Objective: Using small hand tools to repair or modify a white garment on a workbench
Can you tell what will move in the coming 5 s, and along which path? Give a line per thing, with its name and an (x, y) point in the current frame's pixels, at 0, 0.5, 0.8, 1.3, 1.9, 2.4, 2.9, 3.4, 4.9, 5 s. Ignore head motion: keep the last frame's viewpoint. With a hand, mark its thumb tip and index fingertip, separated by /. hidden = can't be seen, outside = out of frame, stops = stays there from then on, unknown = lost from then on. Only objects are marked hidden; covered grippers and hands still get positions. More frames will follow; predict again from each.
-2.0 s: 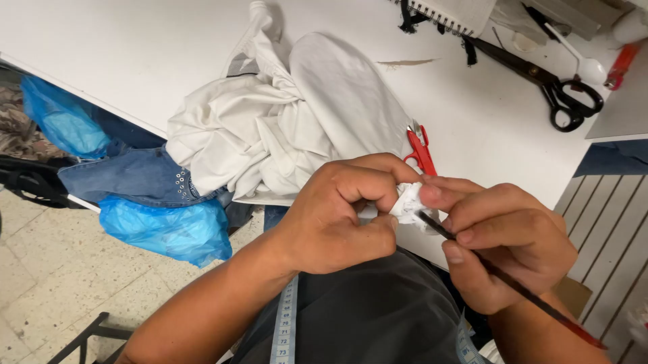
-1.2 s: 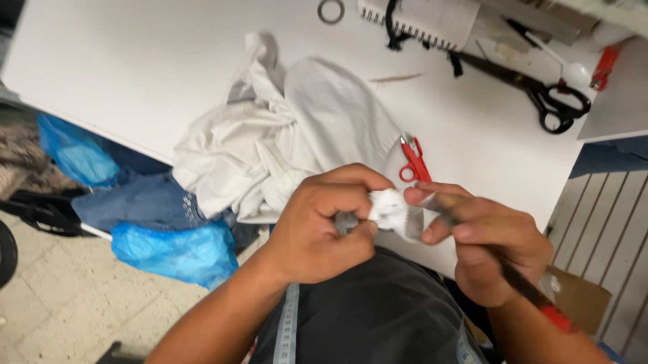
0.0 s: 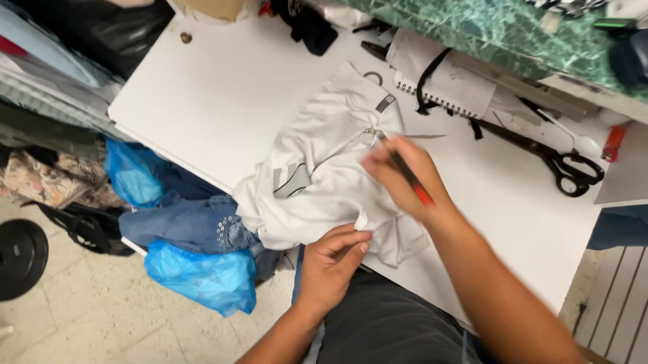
white zippered garment: (329, 177) (334, 169) (335, 167) (337, 161) (343, 157) (345, 158) (345, 154) (343, 159) stops
saw blade with red end: (405, 170) (440, 269) (438, 276) (457, 246) (443, 248) (449, 236) (489, 276) (445, 269) (432, 277) (432, 281)
left hand: (366, 246)/(367, 235) (390, 246)/(382, 247) (392, 247)/(385, 250) (395, 237)/(387, 238) (390, 221)/(381, 231) (400, 225)/(386, 232) (406, 208)/(401, 211) (401, 205)/(391, 211) (399, 211)/(395, 217) (397, 220)/(390, 222)
right hand: (366, 160)/(381, 167) (394, 259)/(416, 249) (401, 251)/(417, 258) (410, 230)/(431, 229) (401, 223)/(415, 226) (405, 214)/(417, 215) (462, 268)/(462, 245) (429, 241)/(419, 217) (416, 242)/(411, 224) (416, 248)/(411, 232)

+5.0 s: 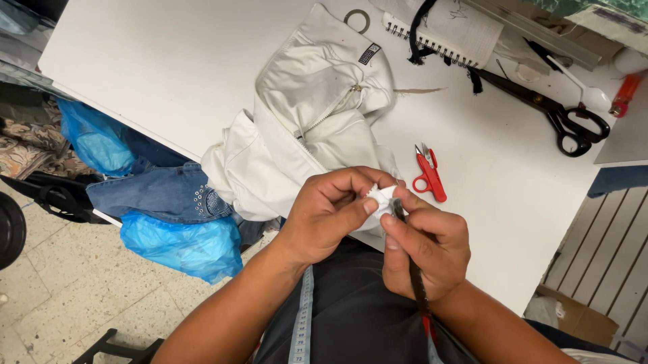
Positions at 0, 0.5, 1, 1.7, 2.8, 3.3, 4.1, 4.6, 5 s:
saw blade with red end: (414, 273) (435, 287) (437, 290) (444, 280) (410, 242) (430, 229) (438, 221) (431, 221) (431, 219)
left hand: (376, 203)/(368, 205) (383, 237)/(372, 232) (385, 237)/(374, 237) (388, 238)/(379, 233) (353, 227)/(347, 230) (345, 230)/(369, 181) (386, 215)/(368, 212) (372, 199)/(370, 195) (376, 200)/(365, 199)
right hand: (397, 234)/(392, 217) (408, 263)/(425, 264) (414, 265)/(429, 266) (413, 255)/(428, 257) (357, 227)/(373, 212) (376, 230)/(391, 212) (384, 212)/(405, 203) (380, 199)/(398, 198) (384, 201)/(397, 200)

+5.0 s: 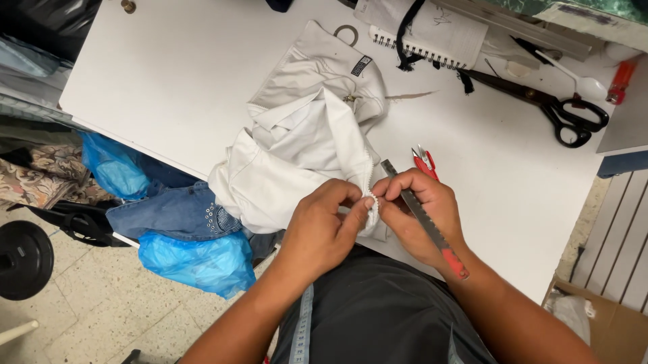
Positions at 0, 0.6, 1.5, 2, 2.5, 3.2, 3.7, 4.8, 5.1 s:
white zippered garment: (307, 144) (307, 138) (303, 154) (288, 165) (285, 166) (274, 186) (264, 188) (220, 150) (237, 125)
saw blade with red end: (424, 218) (401, 232) (463, 308) (450, 297) (447, 299) (456, 312) (498, 295) (351, 161) (313, 197)
left hand: (368, 203)/(358, 203) (365, 213)/(346, 214) (369, 229)/(367, 234) (381, 255)/(373, 259) (392, 262)/(385, 265) (402, 301)/(392, 296) (386, 283)/(379, 279) (173, 103)/(163, 82) (274, 197)/(272, 184)
right hand: (378, 204)/(389, 203) (356, 219)/(375, 205) (427, 285)/(408, 252) (425, 276)/(442, 273) (426, 278)/(438, 280) (442, 293)/(458, 296) (479, 260)/(470, 234) (306, 135)/(319, 131) (267, 173)/(287, 175)

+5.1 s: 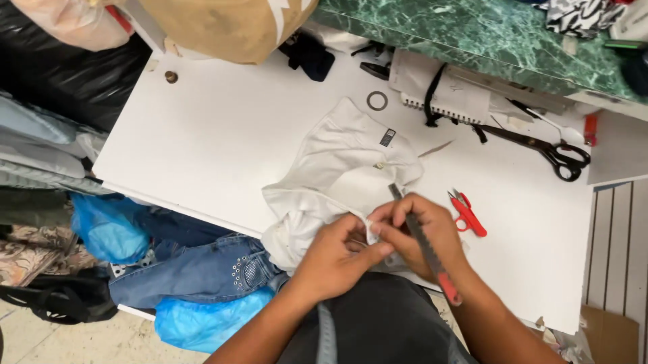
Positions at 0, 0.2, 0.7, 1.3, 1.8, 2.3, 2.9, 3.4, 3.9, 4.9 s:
white zippered garment: (339, 187) (339, 184) (343, 183) (333, 185) (331, 187) (333, 186) (329, 191) (327, 187) (324, 188) (342, 185)
saw blade with red end: (425, 245) (428, 245) (436, 238) (445, 296) (439, 282) (453, 282) (460, 278) (450, 272) (477, 262) (451, 232)
left hand: (386, 248)/(370, 237) (376, 240)/(367, 244) (373, 231)/(363, 244) (385, 226)/(377, 244) (390, 247)/(383, 252) (392, 258)/(390, 262) (397, 273)/(399, 271) (402, 264)/(404, 263) (390, 265)/(386, 266) (382, 232)/(374, 247)
right hand: (373, 228)/(395, 228) (378, 233)/(400, 228) (390, 221)/(409, 218) (419, 254)/(403, 242) (408, 254)/(421, 254) (428, 262)/(440, 258) (442, 264)/(453, 259) (432, 254)/(445, 253) (478, 250)/(461, 232) (399, 210)/(414, 200)

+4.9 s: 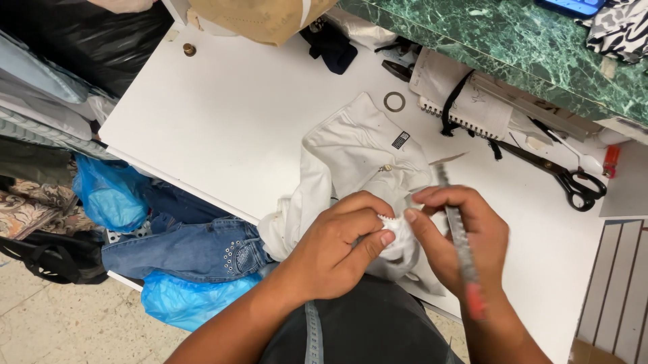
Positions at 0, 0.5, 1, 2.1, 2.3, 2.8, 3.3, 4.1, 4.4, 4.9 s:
white zippered garment: (352, 177) (347, 180) (346, 181) (343, 184) (346, 183) (355, 191) (347, 180) (345, 187) stops
saw blade with red end: (460, 243) (435, 309) (453, 314) (475, 299) (469, 268) (476, 247) (476, 253) (467, 254) (460, 262) (433, 284)
left hand: (388, 231)/(377, 246) (388, 226)/(370, 248) (410, 275)/(409, 277) (393, 270)/(385, 265) (364, 252)/(373, 253) (374, 229)/(373, 218) (375, 231)/(369, 225) (374, 244)/(378, 252) (379, 249)/(377, 254) (380, 258)/(368, 239)
right hand: (407, 212)/(425, 204) (411, 280)/(403, 255) (434, 290)/(451, 293) (471, 280)/(469, 254) (406, 248)/(424, 245) (428, 245)/(437, 235) (413, 234)/(441, 233) (404, 244)/(424, 234) (399, 249)/(415, 236) (378, 255)/(396, 254)

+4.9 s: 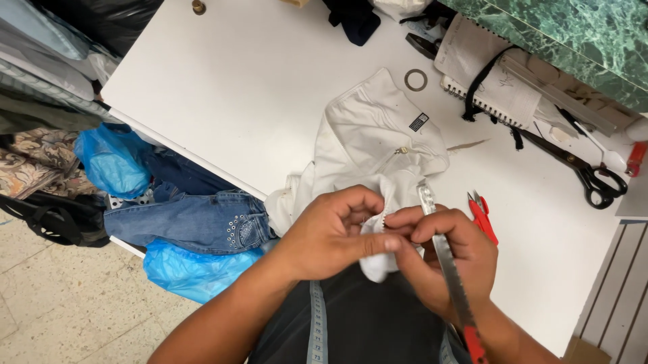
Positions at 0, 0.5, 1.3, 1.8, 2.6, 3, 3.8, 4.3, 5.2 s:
saw blade with red end: (452, 275) (440, 266) (442, 265) (437, 258) (437, 261) (445, 254) (477, 262) (439, 266) (424, 256)
left hand: (396, 245)/(384, 224) (381, 225)/(380, 226) (389, 217)/(379, 224) (392, 224)/(386, 226) (384, 225)/(383, 230) (386, 230)/(383, 217) (384, 223)/(379, 226) (397, 233)/(393, 221) (397, 229)/(380, 230)
right hand: (394, 241)/(414, 241) (372, 246)/(415, 228) (384, 235)/(408, 233) (389, 228)/(411, 223) (394, 228)/(409, 228) (396, 223)/(416, 221) (411, 242)/(435, 242) (400, 238)/(416, 232) (397, 235)/(413, 229)

